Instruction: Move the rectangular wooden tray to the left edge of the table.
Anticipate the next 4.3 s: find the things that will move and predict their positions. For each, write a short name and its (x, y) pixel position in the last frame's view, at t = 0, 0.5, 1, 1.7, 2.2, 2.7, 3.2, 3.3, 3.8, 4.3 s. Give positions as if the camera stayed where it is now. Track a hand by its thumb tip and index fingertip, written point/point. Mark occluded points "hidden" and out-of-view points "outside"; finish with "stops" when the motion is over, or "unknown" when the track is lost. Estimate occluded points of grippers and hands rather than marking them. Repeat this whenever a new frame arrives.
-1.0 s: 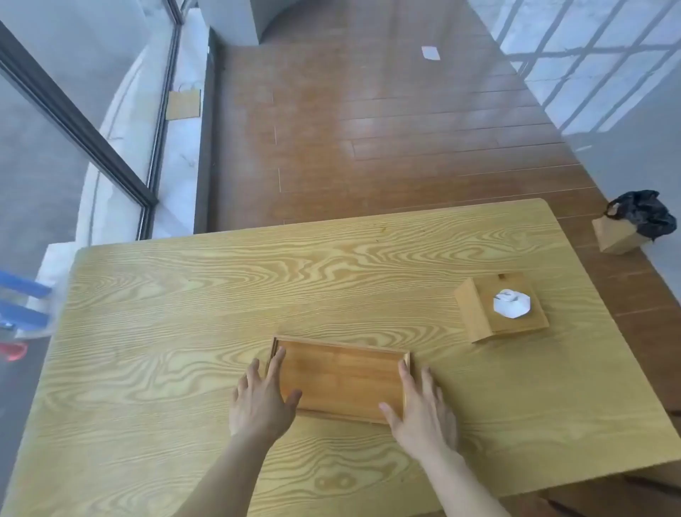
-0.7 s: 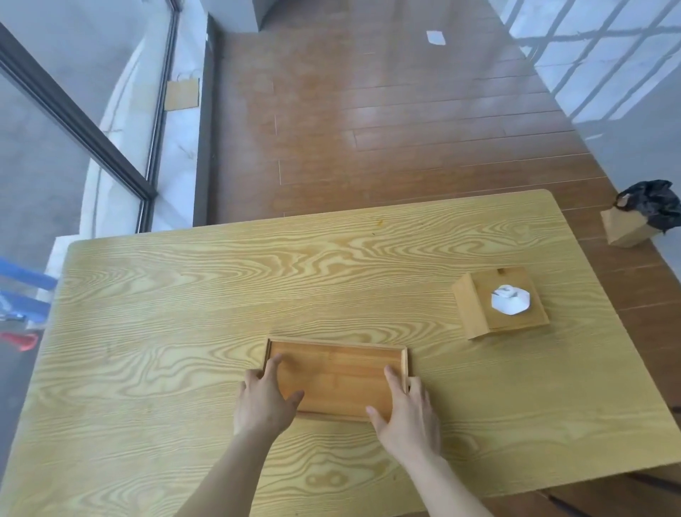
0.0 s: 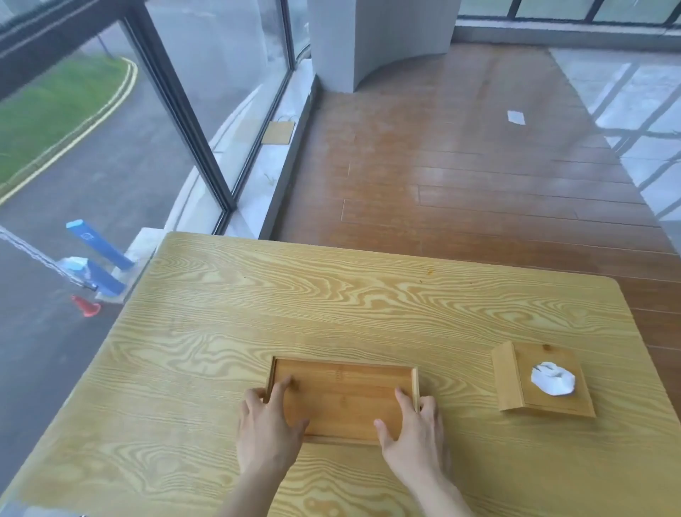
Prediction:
rectangular wooden tray: (343, 401) (236, 376) (137, 379) (129, 381) (135, 371) (137, 367) (143, 368) (143, 367) (149, 354) (149, 354)
left hand: (309, 416)/(289, 376) (167, 418)/(167, 373) (71, 450)/(64, 418) (90, 432)/(62, 421) (117, 411)/(95, 391) (114, 406)/(91, 387) (118, 408)/(93, 388) (116, 407)/(90, 388) (110, 389)/(93, 364) (200, 357)/(185, 315)
right hand: (377, 417)/(399, 383) (263, 376)/(285, 342) (150, 352)/(167, 328) (122, 355)/(130, 325) (133, 379)/(131, 348) (131, 375)/(127, 345) (133, 375)/(129, 345) (133, 374)/(128, 343) (117, 368)/(139, 318) (231, 352)/(260, 300)

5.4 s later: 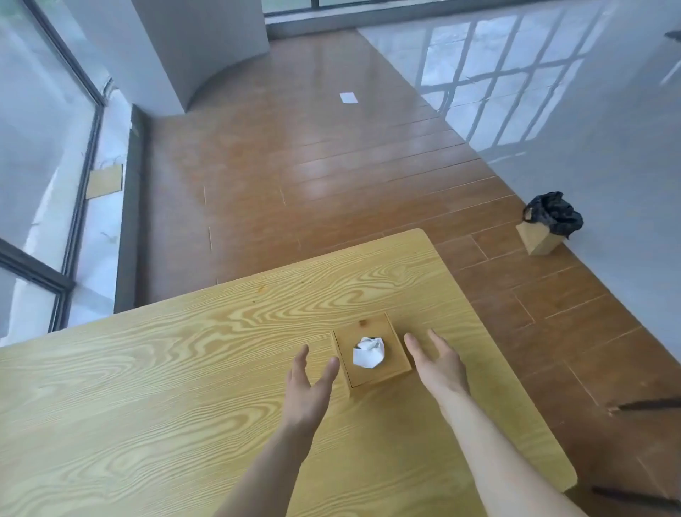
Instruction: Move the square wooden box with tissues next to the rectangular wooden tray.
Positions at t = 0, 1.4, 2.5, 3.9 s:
square wooden tissue box: (370, 355) (282, 355) outside outside
left hand: (336, 358)/(309, 342) (253, 367)/(245, 351) outside outside
right hand: (407, 336)/(428, 328) (298, 348)/(313, 334) outside outside

